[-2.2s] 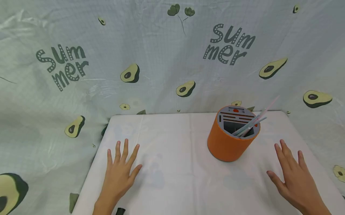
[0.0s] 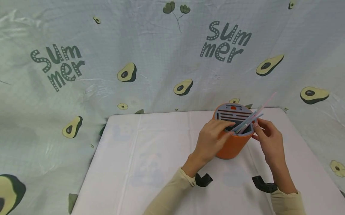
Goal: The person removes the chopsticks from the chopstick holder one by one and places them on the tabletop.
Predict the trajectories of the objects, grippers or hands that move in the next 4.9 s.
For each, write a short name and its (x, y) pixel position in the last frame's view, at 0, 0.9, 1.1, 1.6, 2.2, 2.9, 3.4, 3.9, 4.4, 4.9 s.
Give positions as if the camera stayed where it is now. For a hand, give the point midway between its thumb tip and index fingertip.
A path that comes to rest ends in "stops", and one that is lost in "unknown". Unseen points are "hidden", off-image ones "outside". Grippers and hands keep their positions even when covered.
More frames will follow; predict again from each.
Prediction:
pale green chopstick: hidden hidden hidden (236, 112) (207, 109) (182, 124) (168, 140) (153, 150) (148, 156) (147, 159)
left hand: (232, 129) (238, 129) (238, 126) (236, 117) (207, 104) (177, 111) (164, 126) (152, 137) (147, 142) (147, 144)

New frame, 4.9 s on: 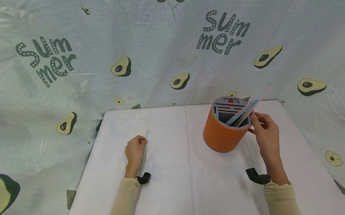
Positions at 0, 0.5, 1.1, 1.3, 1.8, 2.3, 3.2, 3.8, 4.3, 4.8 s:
light blue chopstick: hidden hidden hidden hidden hidden hidden (241, 110) (242, 111) (244, 104) (240, 103)
left hand: (144, 140) (144, 137) (167, 122) (176, 120) (195, 117) (215, 115) (236, 116) (235, 117) (238, 110) (236, 109)

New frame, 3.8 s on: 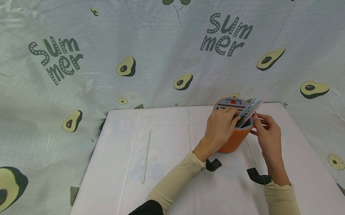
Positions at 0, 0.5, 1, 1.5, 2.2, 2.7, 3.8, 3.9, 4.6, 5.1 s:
light blue chopstick: (244, 111) (246, 103) (242, 102) (221, 105) (191, 112) (179, 134) (165, 152) stops
left hand: (237, 116) (241, 109) (239, 108) (222, 105) (188, 104) (177, 124) (164, 144) (164, 144) (170, 137) (187, 123)

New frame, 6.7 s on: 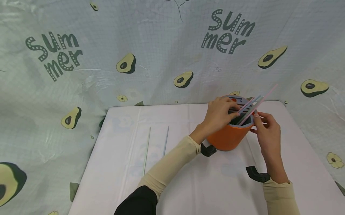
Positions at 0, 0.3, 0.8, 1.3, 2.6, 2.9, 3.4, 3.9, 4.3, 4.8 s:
pink chopstick: (241, 110) (240, 109) (238, 101) (236, 85) (189, 131) (184, 139) (178, 148) (175, 151) stops
left hand: (238, 112) (236, 111) (238, 103) (239, 81) (191, 117) (185, 124) (178, 132) (175, 136) stops

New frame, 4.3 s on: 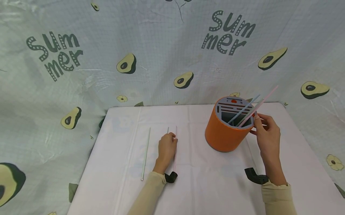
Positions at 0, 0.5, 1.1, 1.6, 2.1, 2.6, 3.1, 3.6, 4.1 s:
light blue chopstick: (244, 109) (244, 109) (244, 109) (244, 109) (244, 109) (245, 108) (245, 107) (244, 101) (234, 95)
left hand: (174, 138) (174, 137) (189, 125) (212, 116) (230, 113) (237, 112) (238, 111) (239, 104) (232, 97)

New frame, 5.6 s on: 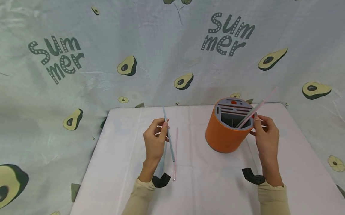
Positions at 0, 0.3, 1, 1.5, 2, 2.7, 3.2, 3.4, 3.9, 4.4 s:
light blue chopstick: (169, 134) (161, 140) (155, 151) (156, 155) stops
left hand: (166, 123) (161, 129) (155, 142) (157, 147) (156, 147) (183, 129) (206, 124) (212, 122) (237, 116) (246, 114)

